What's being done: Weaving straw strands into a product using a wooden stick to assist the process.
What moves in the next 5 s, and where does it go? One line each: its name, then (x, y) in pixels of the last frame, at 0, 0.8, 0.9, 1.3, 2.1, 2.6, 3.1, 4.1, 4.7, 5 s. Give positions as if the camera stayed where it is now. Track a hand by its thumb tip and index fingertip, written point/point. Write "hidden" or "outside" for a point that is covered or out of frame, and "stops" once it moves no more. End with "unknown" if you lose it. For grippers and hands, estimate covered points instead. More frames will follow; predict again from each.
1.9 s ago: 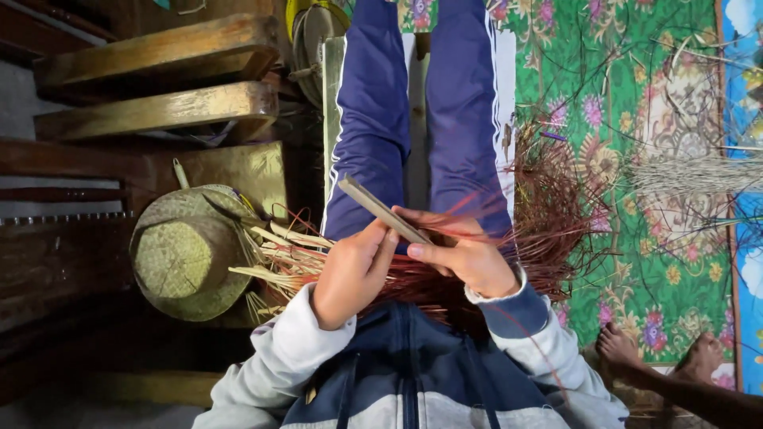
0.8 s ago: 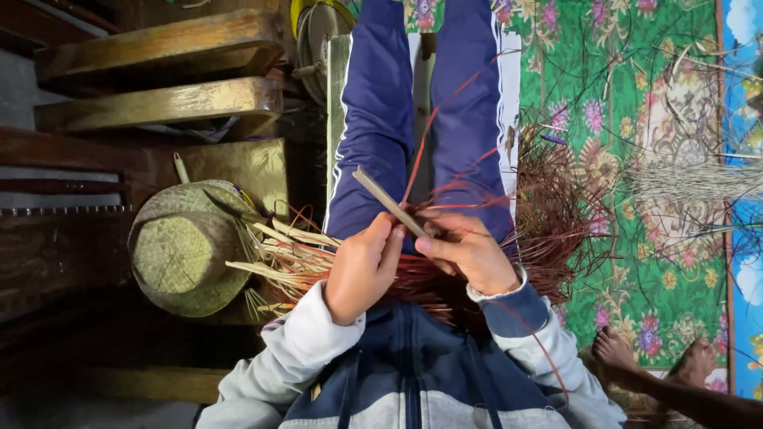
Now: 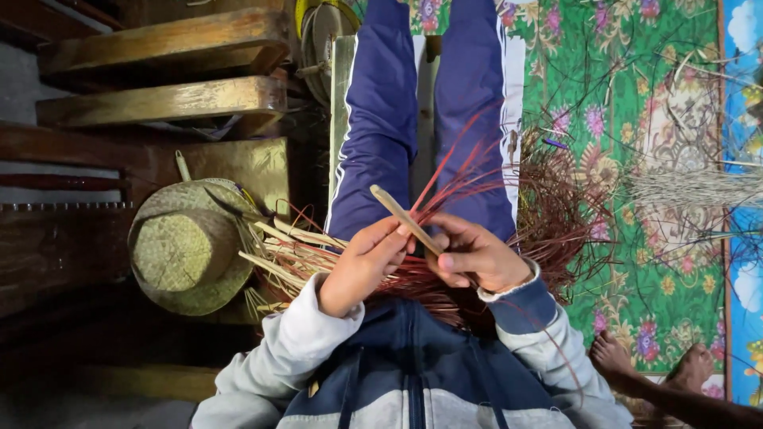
flat wooden stick: (412, 225) (501, 160) (441, 204) (472, 155) (412, 197) (504, 172) (404, 206) (449, 190) (435, 211) (453, 199)
small bunch of red straw strands: (439, 198) (425, 184) (420, 175) (465, 199) (466, 218) (449, 221) (464, 216) (464, 211) (443, 235) (431, 238)
left hand: (404, 227)/(414, 239) (396, 230)/(405, 246) (395, 222)/(405, 235) (421, 241)/(424, 253) (429, 239)/(422, 251) (383, 236)/(384, 258) (421, 242)/(412, 262) (420, 233)/(418, 255) (393, 251)/(387, 270) (362, 250)/(364, 262)
right hand: (437, 263)/(419, 215) (496, 189)/(490, 192) (463, 238)/(460, 219) (471, 200)/(463, 194) (428, 222)/(423, 225) (517, 186)/(488, 204) (421, 229)/(416, 231) (480, 205)/(447, 224) (445, 212)/(430, 241) (460, 205)/(448, 227)

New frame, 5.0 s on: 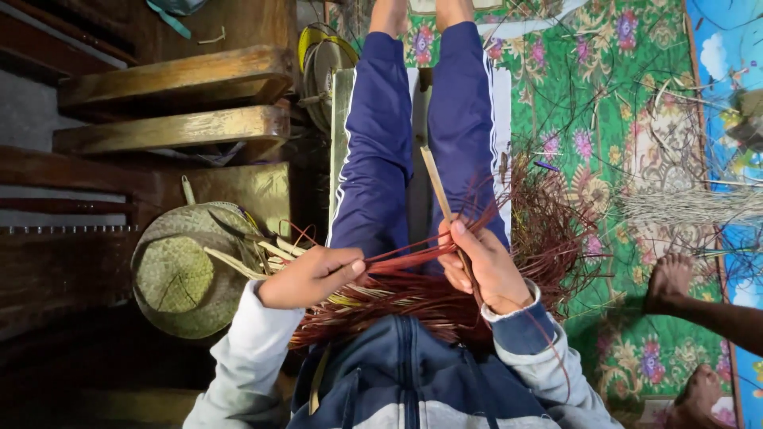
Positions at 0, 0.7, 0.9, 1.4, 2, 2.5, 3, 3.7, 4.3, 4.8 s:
flat wooden stick: (447, 214) (424, 218) (431, 234) (522, 193) (419, 216) (414, 216) (425, 235) (409, 220) (414, 240) (498, 212)
small bunch of red straw strands: (427, 251) (464, 232) (453, 253) (445, 240) (450, 222) (450, 223) (435, 238) (462, 238) (465, 240) (451, 243)
left hand: (361, 264)/(363, 275) (434, 259)/(422, 271) (423, 271)/(416, 286) (391, 263)/(386, 278) (424, 253)/(416, 266) (423, 258)/(414, 255) (407, 262)/(395, 272) (421, 259)/(414, 271) (425, 274)/(421, 279) (378, 255)/(381, 263)
right hand: (454, 221)/(442, 242) (434, 236)/(427, 244) (442, 241)/(431, 262) (539, 201)/(498, 215) (430, 241)/(421, 241) (431, 239)/(421, 244) (442, 239)/(433, 273) (426, 245)/(421, 247) (436, 244)/(418, 261) (519, 200)/(485, 239)

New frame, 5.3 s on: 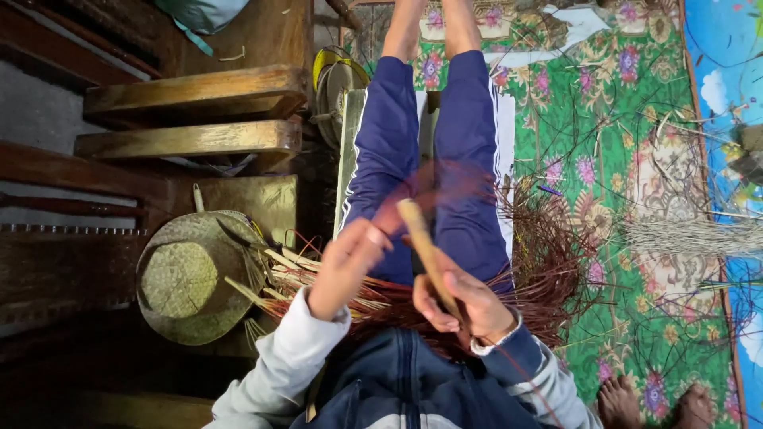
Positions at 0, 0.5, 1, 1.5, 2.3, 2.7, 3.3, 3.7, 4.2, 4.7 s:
flat wooden stick: (430, 261) (407, 235) (525, 183) (419, 259) (423, 251) (467, 210) (447, 251) (417, 239) (407, 248) (446, 207)
small bunch of red straw strands: (417, 193) (453, 250) (470, 237) (455, 239) (465, 251) (463, 247) (451, 219) (450, 246) (460, 257) (457, 226)
left hand: (374, 235)/(384, 241) (405, 258)/(402, 260) (407, 291)/(398, 298) (413, 271)/(408, 271) (415, 287)/(410, 288) (430, 296)/(418, 301) (418, 272)/(408, 273) (410, 268)/(405, 263) (412, 274)/(409, 272) (425, 283)/(414, 289)
right hand: (446, 272)/(410, 240) (420, 262)/(412, 232) (522, 208)/(517, 210) (432, 273)/(412, 255) (423, 271)/(436, 261) (460, 229)/(472, 229) (470, 251)/(424, 271) (421, 261)/(406, 249) (413, 269)/(405, 237) (450, 224)/(444, 214)

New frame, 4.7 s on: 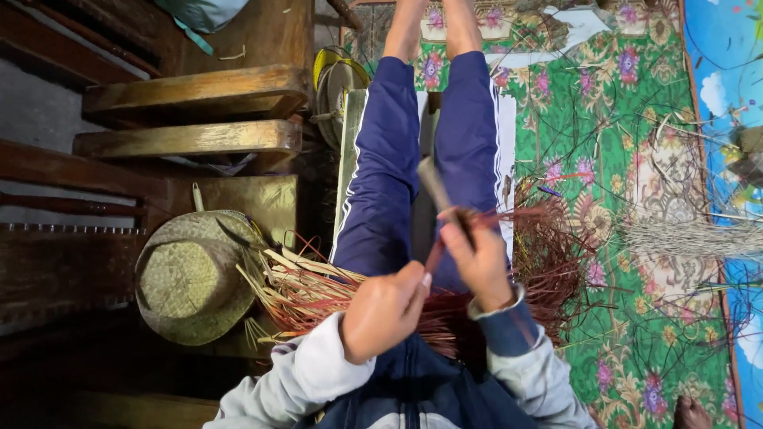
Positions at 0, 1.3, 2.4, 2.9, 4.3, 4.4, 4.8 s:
flat wooden stick: (447, 210) (413, 255) (417, 239) (431, 263) (430, 253) (436, 254) (482, 233)
small bunch of red straw strands: (459, 229) (458, 254) (482, 252) (462, 252) (445, 277) (432, 281) (434, 243)
left hand: (426, 285)/(415, 291) (424, 290)/(403, 303) (438, 289)/(422, 288) (425, 301)/(410, 302) (399, 264)/(399, 265) (389, 255)/(391, 256) (382, 245)/(375, 259)
right hand: (451, 226)/(445, 216) (435, 252)/(422, 268) (433, 260)/(438, 260) (449, 260)/(432, 291) (441, 277)/(433, 272) (446, 282)/(437, 277) (478, 274)/(466, 255)

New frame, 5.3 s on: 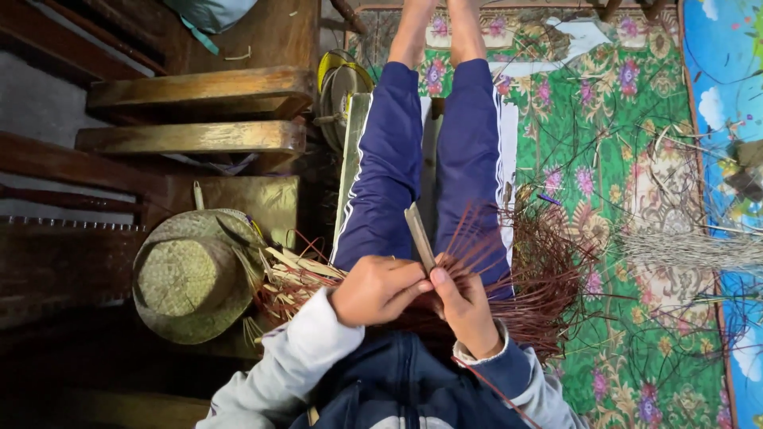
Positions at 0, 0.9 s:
flat wooden stick: (427, 254) (463, 238)
small bunch of red straw strands: (460, 259) (426, 261)
left hand: (428, 281)/(414, 289) (390, 237)/(384, 245)
right hand: (437, 270)/(434, 288) (458, 277)/(459, 255)

